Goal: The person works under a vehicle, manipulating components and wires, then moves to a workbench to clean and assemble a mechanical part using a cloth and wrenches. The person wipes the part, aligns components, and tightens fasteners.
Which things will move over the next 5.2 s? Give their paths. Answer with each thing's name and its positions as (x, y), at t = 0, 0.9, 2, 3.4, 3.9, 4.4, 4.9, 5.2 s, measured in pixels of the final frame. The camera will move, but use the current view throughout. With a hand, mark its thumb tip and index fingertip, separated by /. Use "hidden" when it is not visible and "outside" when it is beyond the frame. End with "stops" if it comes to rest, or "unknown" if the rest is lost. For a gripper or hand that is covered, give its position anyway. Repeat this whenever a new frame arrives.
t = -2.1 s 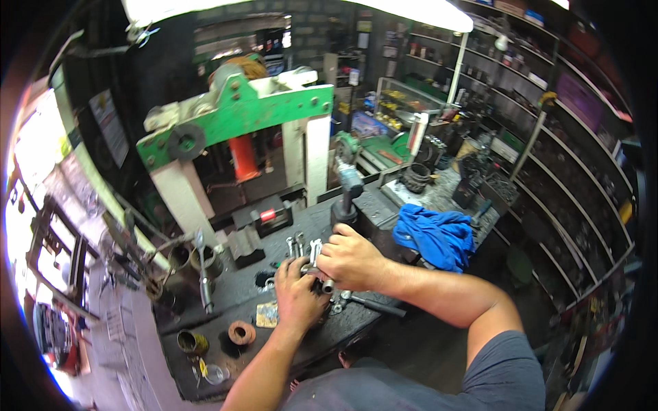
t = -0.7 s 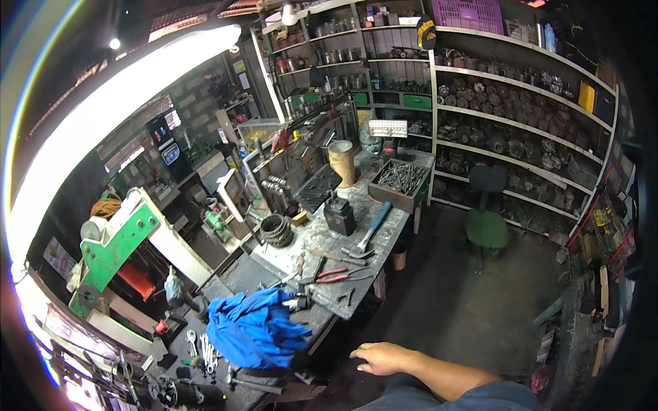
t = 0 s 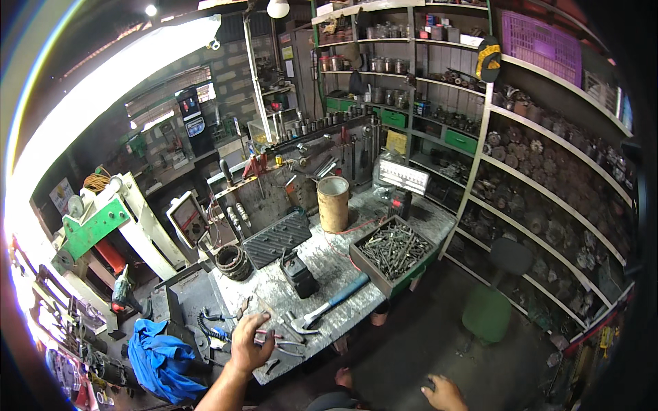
black starter motor assembly: (112, 378) (112, 378) (112, 378) (103, 371) (107, 366) (111, 368) (116, 367) (116, 365)
chrome L-shaped socket wrench: hidden (284, 190) outside (94, 348) (99, 351) (97, 351) (103, 360) (106, 357)
left hand: (270, 333)/(266, 317) (274, 197)/(272, 195) outside (107, 375)/(93, 343) (108, 369)/(98, 350) (110, 374)/(104, 348) (112, 368)/(104, 346) (113, 368)/(104, 343)
right hand: (423, 388)/(427, 377) (449, 374)/(455, 373) outside (102, 362)/(102, 359) (100, 354)/(104, 352) (101, 360)/(101, 359) (102, 357)/(100, 355) (106, 358)/(106, 355)

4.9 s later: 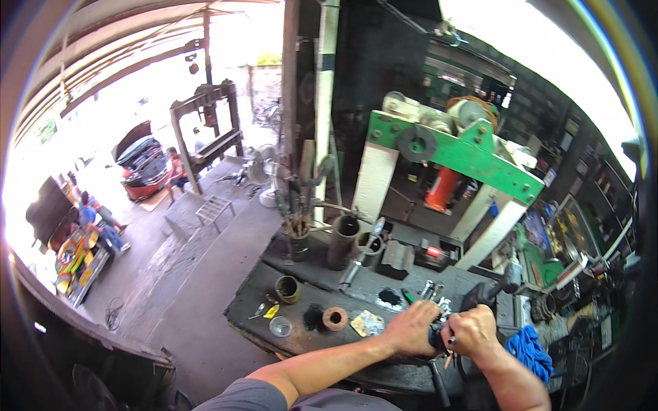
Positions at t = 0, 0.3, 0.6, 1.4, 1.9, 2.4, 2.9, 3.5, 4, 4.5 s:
black starter motor assembly: (433, 343) (429, 340) (427, 340) (424, 340) (416, 336) (418, 341) (423, 338) stops
chrome L-shaped socket wrench: (451, 339) (451, 334) (448, 323) (440, 312) (434, 305) (431, 304) (433, 303) (442, 300) (447, 311) (448, 303)
left hand: (433, 345)/(437, 308) (435, 346)/(441, 306) (433, 348)/(444, 306) (428, 349)/(440, 310) (414, 341)/(419, 302) (417, 324)/(418, 314) (424, 324)/(426, 311) (430, 320)/(433, 310) stops
right hand: (446, 332)/(453, 331) (454, 338)/(461, 334) (461, 336)/(463, 334) (445, 343)/(453, 338) (445, 323)/(437, 319) (428, 319)/(439, 318) (439, 318)/(446, 312) (444, 299)/(454, 297) (442, 312)/(452, 304) (447, 309)/(458, 303)

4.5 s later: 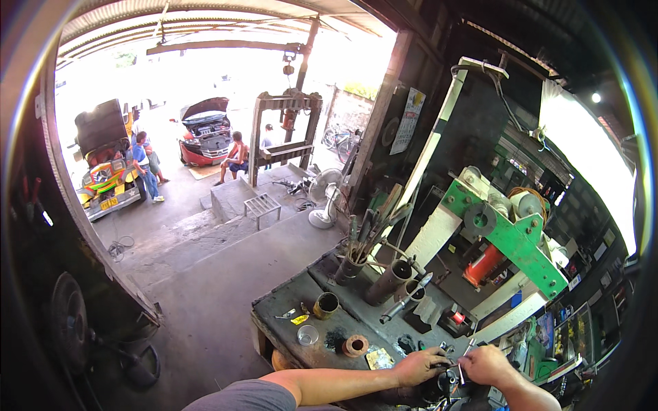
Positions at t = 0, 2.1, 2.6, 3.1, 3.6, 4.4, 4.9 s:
black starter motor assembly: (435, 386) (436, 387) (422, 387) (424, 386) (424, 386) (423, 386) (419, 391)
chrome L-shaped socket wrench: (464, 359) (463, 367) (446, 375) (450, 369) (446, 370) (440, 371) (441, 365)
left hand: (444, 371)/(450, 362) (443, 371)/(450, 362) (430, 371)/(439, 362) (431, 369)/(436, 361) (429, 371)/(437, 362) (421, 398)/(440, 366) (419, 399)/(434, 366)
right hand: (462, 363)/(471, 361) (464, 368)/(466, 360) (446, 367)/(454, 366) (450, 359)/(457, 352) (452, 365)/(455, 366) (446, 370)/(452, 365) (433, 368)/(442, 364)

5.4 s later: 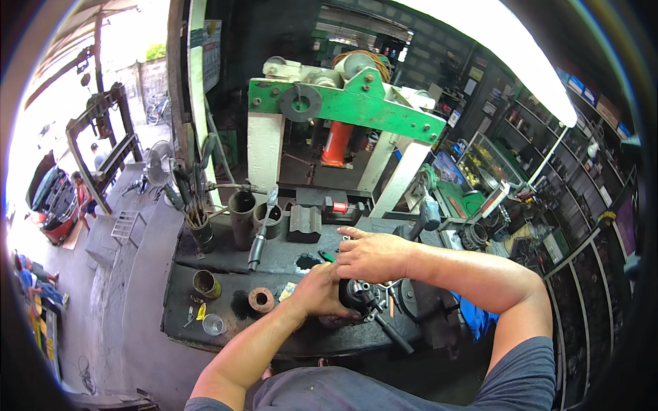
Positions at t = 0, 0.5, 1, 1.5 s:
left hand: (353, 315)/(356, 271) (353, 318)/(346, 276) (352, 317)/(349, 263) (352, 318)/(350, 256)
right hand: (353, 274)/(351, 273) (351, 286)/(358, 277) (362, 286)/(364, 283) (366, 306)/(368, 304)

